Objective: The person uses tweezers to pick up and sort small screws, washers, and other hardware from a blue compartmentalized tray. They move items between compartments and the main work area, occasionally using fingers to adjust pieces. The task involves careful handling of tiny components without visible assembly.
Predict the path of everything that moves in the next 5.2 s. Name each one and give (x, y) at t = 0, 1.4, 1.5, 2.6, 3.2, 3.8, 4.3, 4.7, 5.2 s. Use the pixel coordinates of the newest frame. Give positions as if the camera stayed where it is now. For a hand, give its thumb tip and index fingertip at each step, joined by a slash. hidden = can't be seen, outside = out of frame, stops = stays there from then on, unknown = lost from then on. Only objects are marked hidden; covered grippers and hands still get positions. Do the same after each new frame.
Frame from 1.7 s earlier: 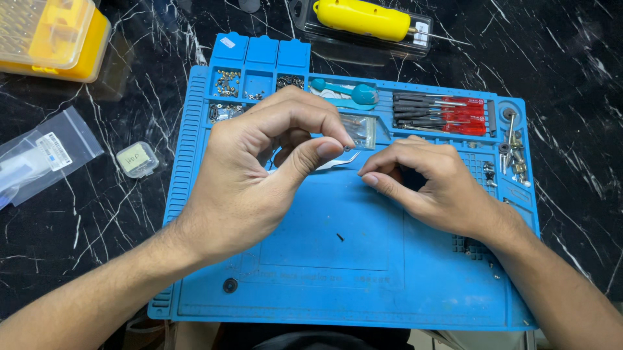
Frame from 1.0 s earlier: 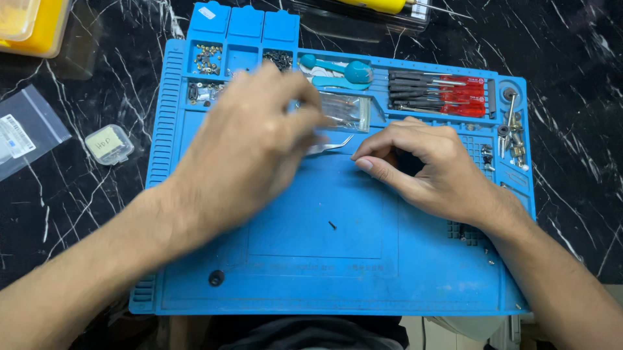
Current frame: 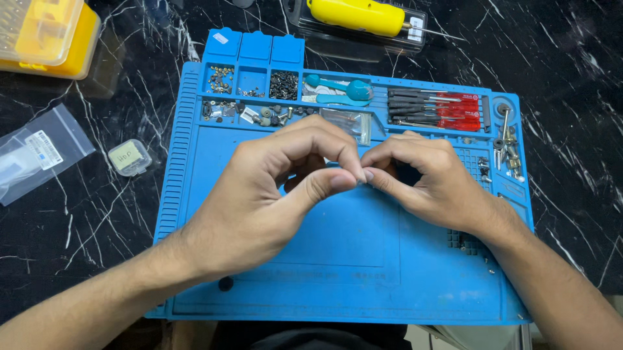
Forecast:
curved metal tweezers: (309, 160) (309, 160) (309, 160) (351, 176) (347, 172) stops
small brass flanged nut: (257, 218) (257, 218) (257, 218) (257, 218) (251, 218) (264, 222) (276, 225) (286, 227) (284, 224)
small metal sleeve: (246, 232) (246, 232) (246, 232) (246, 232) (246, 232) (264, 228) (281, 224) (294, 221) (293, 220)
left hand: (351, 173)/(357, 180) (283, 117)/(287, 108) (271, 149)/(279, 134) (265, 156)/(270, 159) (199, 181)/(241, 166) (225, 317)/(221, 275) (212, 272)/(236, 274) (271, 276)/(258, 244) (195, 66)/(200, 10)
right hand: (362, 175)/(359, 171) (360, 176)/(357, 169) (357, 175)/(355, 170) (352, 186)/(360, 163) (253, 223)/(251, 215) (248, 239)/(245, 236) (247, 231)/(252, 233) (306, 238)/(290, 223) (352, 149)/(343, 120)

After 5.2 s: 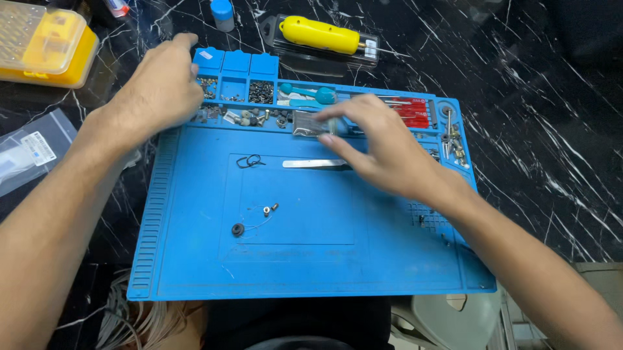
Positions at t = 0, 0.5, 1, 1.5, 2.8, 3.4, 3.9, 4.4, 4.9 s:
curved metal tweezers: (321, 163) (321, 163) (321, 163) (321, 163) hidden (202, 61) (222, 81) (216, 80) (217, 79)
blue compartment lid with white sticker: (208, 59) (204, 87) (210, 90) (211, 92) (213, 61) stops
left hand: (187, 79)/(192, 35) (168, 34)/(196, 78) (202, 91)/(210, 71) (209, 102)/(216, 71) (205, 63)/(199, 39) (205, 65)/(199, 42) (205, 65)/(199, 45) stops
right hand: (322, 142)/(315, 119) (249, 70)/(239, 52) (240, 60)/(232, 39) (242, 60)/(231, 48) (307, 140)/(314, 136) (226, 74)/(233, 65) (232, 97)/(239, 83) stops

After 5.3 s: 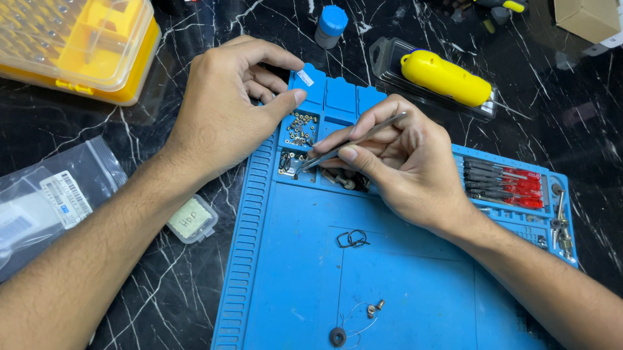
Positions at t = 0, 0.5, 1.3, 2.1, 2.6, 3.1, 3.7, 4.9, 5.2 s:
curved metal tweezers: (350, 143) (363, 136) (396, 130) (360, 165) (379, 137) (393, 131) (358, 153) (352, 159) (361, 144)
right hand: (343, 149)/(358, 136) (356, 142)/(375, 131) (375, 136)/(399, 133) (359, 161)/(356, 166) (367, 140)/(386, 137) (375, 133)/(398, 128) (351, 152)/(356, 155) (343, 162)/(347, 157) (343, 146)/(355, 141)

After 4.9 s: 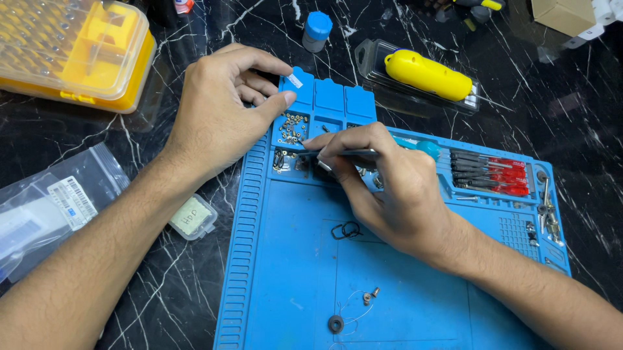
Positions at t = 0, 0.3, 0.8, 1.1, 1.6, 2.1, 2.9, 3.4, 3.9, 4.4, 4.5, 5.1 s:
curved metal tweezers: (339, 153) (347, 138) (372, 121) (379, 120) (383, 120) (421, 109) (388, 106) (397, 103) (364, 138) (365, 139) (362, 141) (349, 145)
right hand: (332, 157)/(335, 151) (331, 142)/(342, 136) (368, 123)/(380, 110) (373, 122)/(381, 105) (375, 120)/(385, 103) (416, 108)/(426, 93) (373, 108)/(385, 92) (384, 107)/(394, 89) (343, 148)/(352, 130) (344, 149)/(354, 134) (341, 150)/(348, 137) (340, 147)/(341, 140)

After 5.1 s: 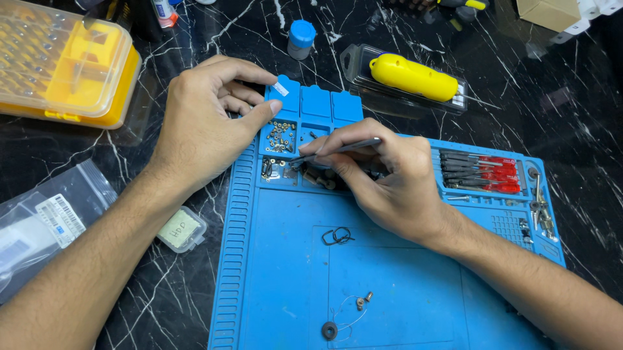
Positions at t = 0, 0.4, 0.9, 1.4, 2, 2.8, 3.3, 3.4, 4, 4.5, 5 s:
curved metal tweezers: (334, 152) (367, 122) (341, 156) (338, 152) (347, 142) (354, 144) (327, 149) (327, 149) (327, 144) (347, 140) (327, 143)
right hand: (325, 154)/(326, 147) (349, 125)/(359, 122) (329, 162)/(335, 151) (325, 158)/(329, 148) (332, 149)/(343, 142) (335, 147)/(345, 142) (318, 151)/(322, 146) (318, 151)/(321, 147) (314, 149)/(323, 143) (329, 150)/(341, 141) (311, 151)/(320, 141)

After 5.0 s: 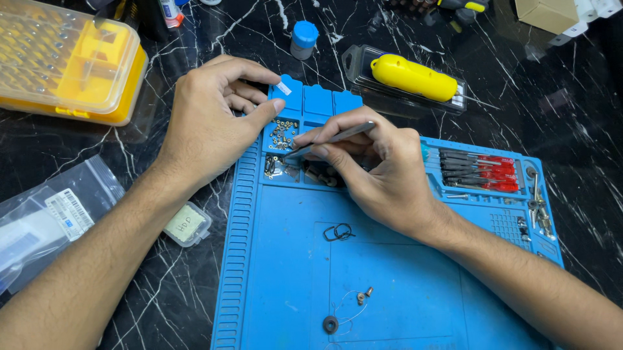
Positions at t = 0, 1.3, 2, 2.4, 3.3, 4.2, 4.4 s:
curved metal tweezers: (329, 141) (327, 143) (328, 143) (346, 131) (328, 138) (336, 132) (357, 120)
right hand: (314, 149)/(322, 139) (312, 150)/(322, 142) (313, 151)/(324, 142) (330, 140)/(341, 134) (315, 146)/(321, 137) (322, 141)/(333, 133) (346, 127)/(361, 113)

